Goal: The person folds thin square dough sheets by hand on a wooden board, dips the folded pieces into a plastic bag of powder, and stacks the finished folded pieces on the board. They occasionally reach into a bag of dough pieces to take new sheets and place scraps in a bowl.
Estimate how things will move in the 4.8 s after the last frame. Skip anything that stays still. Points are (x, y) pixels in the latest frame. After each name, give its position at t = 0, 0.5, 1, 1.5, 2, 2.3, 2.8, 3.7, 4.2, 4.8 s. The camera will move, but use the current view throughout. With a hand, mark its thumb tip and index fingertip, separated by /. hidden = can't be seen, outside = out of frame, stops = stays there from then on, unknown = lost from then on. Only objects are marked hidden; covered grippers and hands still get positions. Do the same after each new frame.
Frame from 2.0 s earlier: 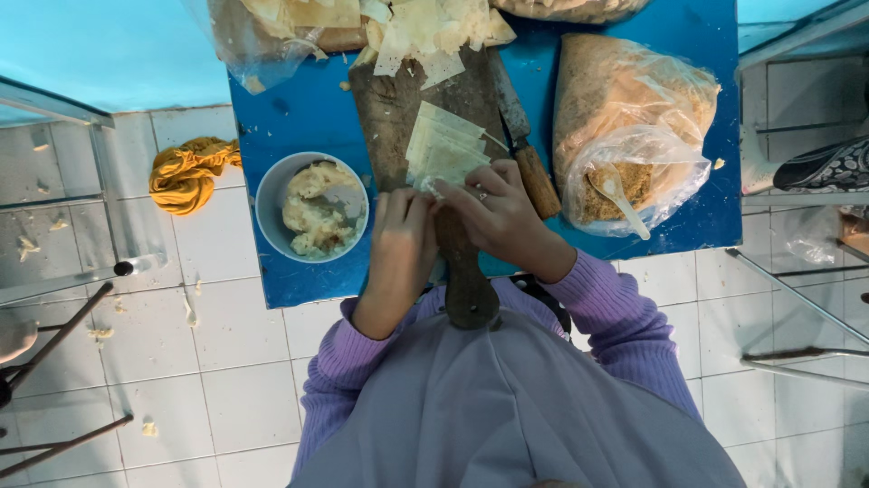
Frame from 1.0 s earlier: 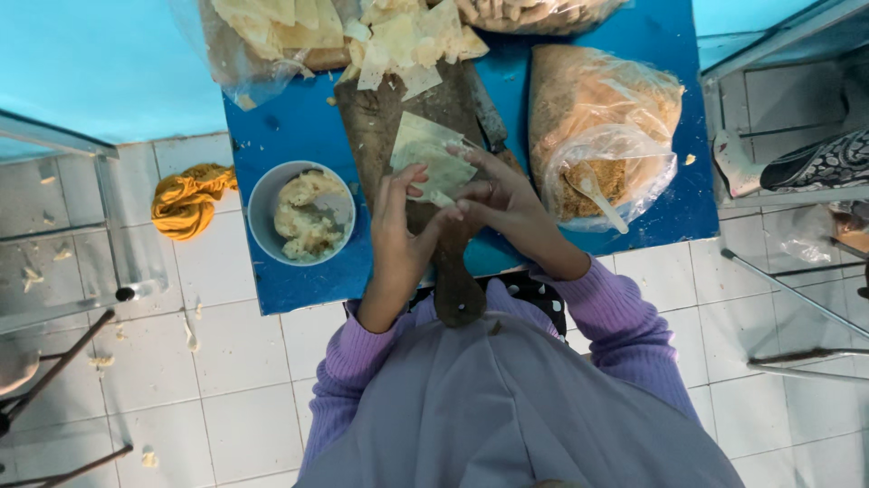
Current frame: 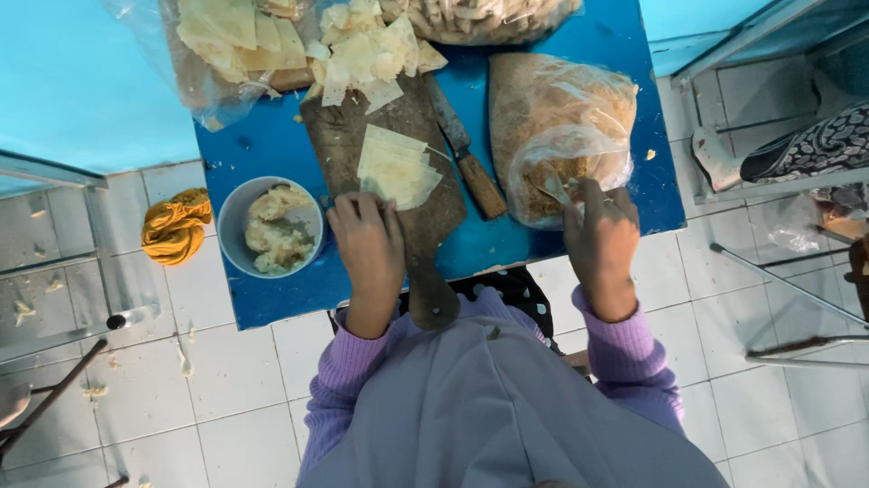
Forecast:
white plastic spoon: (562, 197) (588, 190) (564, 203) (419, 204) (558, 190) (553, 191) (547, 193) stops
thin pale dough sheet: (403, 176) (413, 178) (405, 204) (393, 210) (394, 206) (393, 203) (389, 201) (373, 201) (378, 204) (366, 198)
left hand: (395, 205)/(377, 203) (399, 198)/(387, 196) (391, 232)/(368, 217) (372, 234)/(366, 231) (380, 228)/(367, 218) (384, 218)/(372, 215) (382, 222)/(377, 212) (381, 239)/(369, 215) (369, 223)/(369, 212) (365, 218)/(365, 205)
right hand: (567, 203)/(577, 184) (607, 192)/(622, 175) (593, 203)/(616, 180) (458, 206)/(461, 196) (593, 196)/(602, 188) (515, 195)/(522, 177) (420, 207)/(425, 166) (394, 221)/(382, 196) (399, 213)/(384, 180) (385, 211)/(365, 175)

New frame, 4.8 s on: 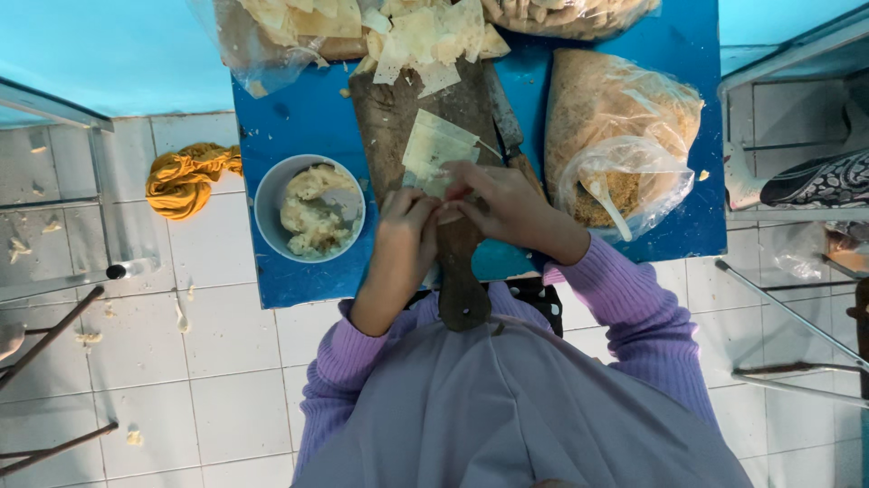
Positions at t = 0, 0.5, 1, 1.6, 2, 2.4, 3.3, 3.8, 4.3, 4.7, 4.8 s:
white plastic spoon: (608, 206) (608, 206) (608, 206) (608, 206) (608, 206) (609, 205) (627, 214) (470, 221) (643, 208) (625, 213) (625, 213)
thin pale dough sheet: (440, 194) (433, 185) (423, 176) (456, 210) hidden hidden hidden hidden hidden hidden hidden
thin pale dough sheet: hidden hidden hidden hidden (452, 208) (452, 200) (458, 223) (453, 226) (450, 225) stops
left hand: (435, 214)/(438, 202) (429, 200)/(430, 194) (419, 192)/(412, 165) (477, 217)/(439, 165) (462, 230)/(427, 187) (441, 221)/(422, 212) (444, 235)/(421, 201) (432, 242)/(409, 207) (424, 239)/(426, 227) (436, 242)/(439, 230) (434, 242)/(436, 229)
right hand: (456, 209)/(444, 172) (449, 199)/(436, 173) (446, 188)/(431, 162) (479, 216)/(462, 162) (776, 26)/outside (624, 219)/(643, 201) (661, 216)/(684, 198) (516, 233)/(520, 227) (668, 231)/(681, 225) (481, 233)/(497, 205) (475, 227)/(491, 197)

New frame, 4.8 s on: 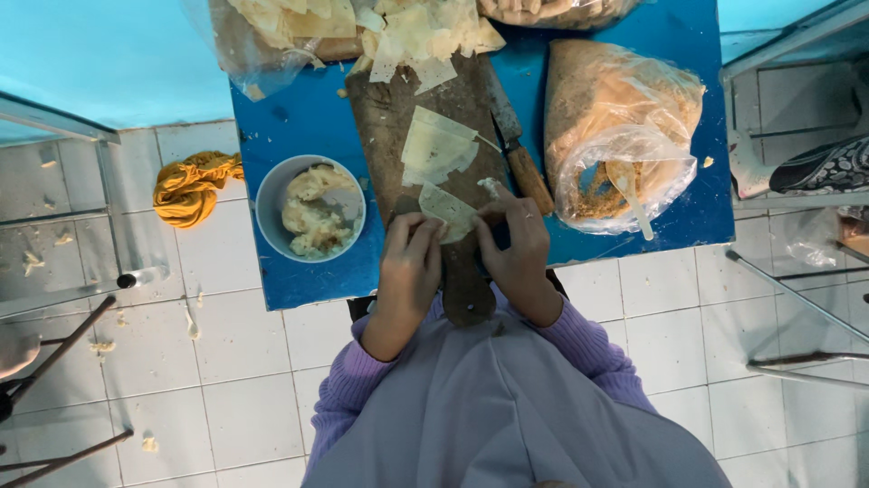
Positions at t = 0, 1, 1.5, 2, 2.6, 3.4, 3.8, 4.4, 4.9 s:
thin pale dough sheet: (447, 213) (428, 207) (426, 208) (428, 205) (427, 194) (424, 180) (469, 218) hidden hidden
left hand: (436, 235)/(438, 221) (430, 240)/(430, 221) (427, 246)/(432, 223) (424, 236)/(428, 220) (420, 221)/(427, 208) (417, 195)/(408, 164) (471, 233)/(446, 182) (445, 190)/(415, 165) (447, 169)/(426, 144)
right hand: (477, 219)/(492, 188) (446, 246)/(453, 205) (449, 242)/(445, 208) (446, 227)/(437, 200) (446, 211)/(434, 175) (440, 191)/(441, 159) (478, 224)/(475, 166) (727, 122)/(746, 112) (639, 220)/(662, 196)

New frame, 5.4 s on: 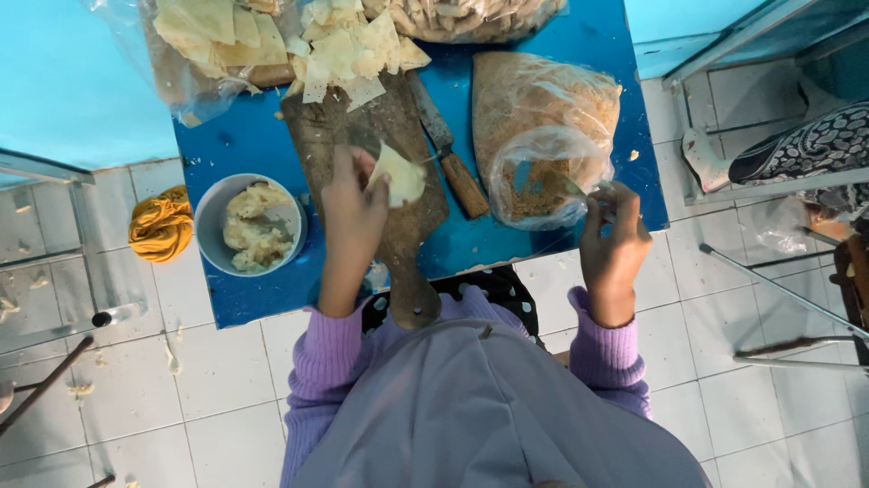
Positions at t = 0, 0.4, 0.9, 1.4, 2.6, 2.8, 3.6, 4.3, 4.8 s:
white plastic spoon: (577, 191) (568, 209) (435, 218) (407, 229) (550, 194) stops
thin pale dough sheet: (398, 176) (382, 212) (378, 215) (375, 219) (380, 222) (382, 223) (373, 225) (371, 219) (374, 216)
left hand: (382, 176)/(365, 161) (371, 232)/(346, 202) (350, 237)/(337, 215) (339, 239)/(324, 215) (357, 243)/(340, 219) (356, 241)/(352, 226) (357, 263)/(350, 236) (351, 237)/(348, 222) (347, 242)/(353, 222)
right hand: (592, 200)/(607, 187) (588, 203)/(607, 196) (454, 208)/(465, 201) (436, 240)/(426, 233) (405, 232)/(416, 188) (401, 235)/(417, 192) (375, 245)/(362, 220) (375, 228)/(356, 207) (373, 225)/(362, 204)

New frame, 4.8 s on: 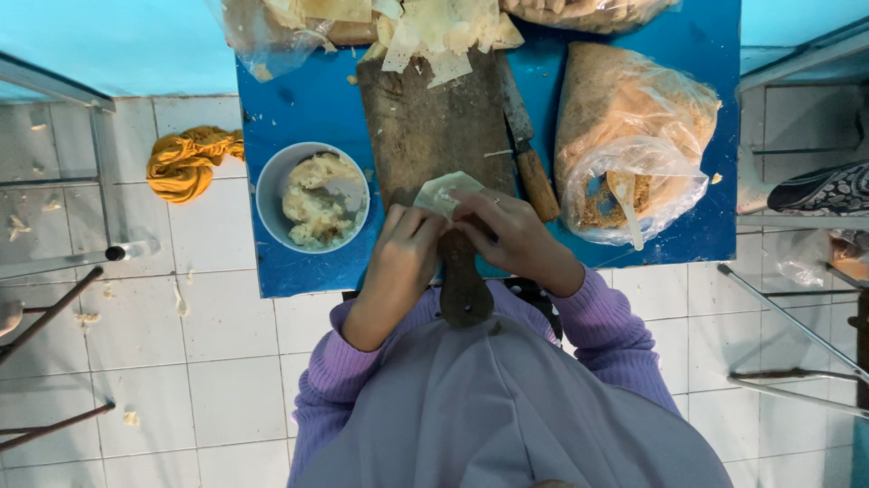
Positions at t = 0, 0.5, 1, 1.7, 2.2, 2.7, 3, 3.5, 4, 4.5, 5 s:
thin pale dough sheet: (447, 209) (439, 205) (435, 191) (468, 217) (497, 257) (501, 280) (498, 286) (494, 293) (537, 249) hidden hidden
left hand: (432, 240)/(444, 222) (432, 224)/(431, 216) (429, 218)/(433, 203) (471, 231)/(456, 185) (492, 264)/(490, 245) (499, 287)/(492, 270) (496, 295)/(489, 278) (496, 300)/(486, 286) (484, 281)/(475, 255) (448, 246)/(442, 235) (447, 219)/(436, 216)
right hand: (460, 226)/(457, 205) (458, 221)/(444, 197) (458, 209)/(441, 182) (486, 228)/(485, 168) (510, 265)/(537, 209) (515, 288)/(541, 293) (505, 292)/(522, 285) (504, 291)/(510, 292) (545, 251)/(566, 220) outside (625, 231)/(650, 215)

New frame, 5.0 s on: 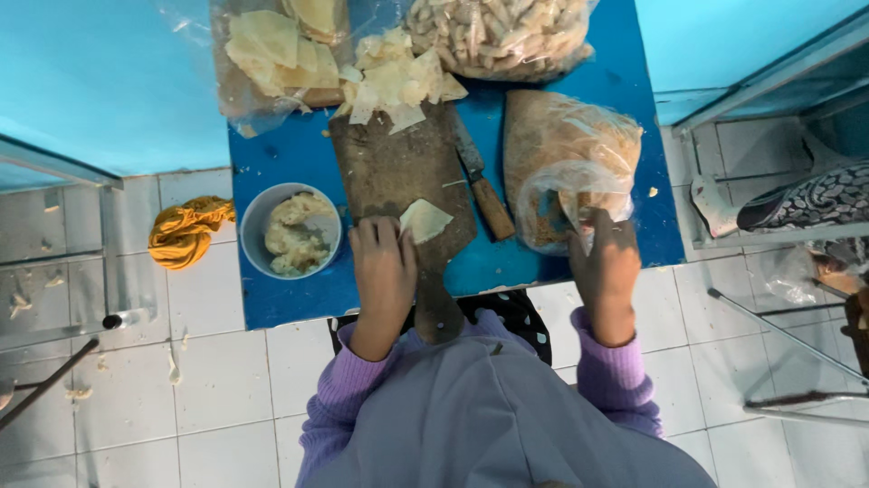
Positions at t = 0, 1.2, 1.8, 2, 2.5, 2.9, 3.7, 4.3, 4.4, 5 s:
white plastic spoon: (576, 221) (584, 228) (441, 233) (428, 240) (596, 217) (569, 221) stops
thin pale dough sheet: (425, 221) (417, 236) (410, 233) (409, 233) (409, 234) (409, 232) (395, 222) stops
left hand: (407, 234)/(397, 231) (409, 247)/(383, 204) (390, 243)/(359, 203) (384, 243)/(355, 206) (378, 247)/(381, 238) (393, 248)/(394, 236) (395, 249)/(395, 235) (393, 256)/(394, 240) stops
right hand: (571, 232)/(588, 214) (600, 228)/(625, 214) (458, 230)/(468, 219) (461, 260)/(457, 256) (605, 220)/(633, 204) (441, 243)/(451, 213) (409, 253)/(409, 220) (414, 247)/(409, 221) (415, 248)/(407, 215) (407, 236)/(393, 206)

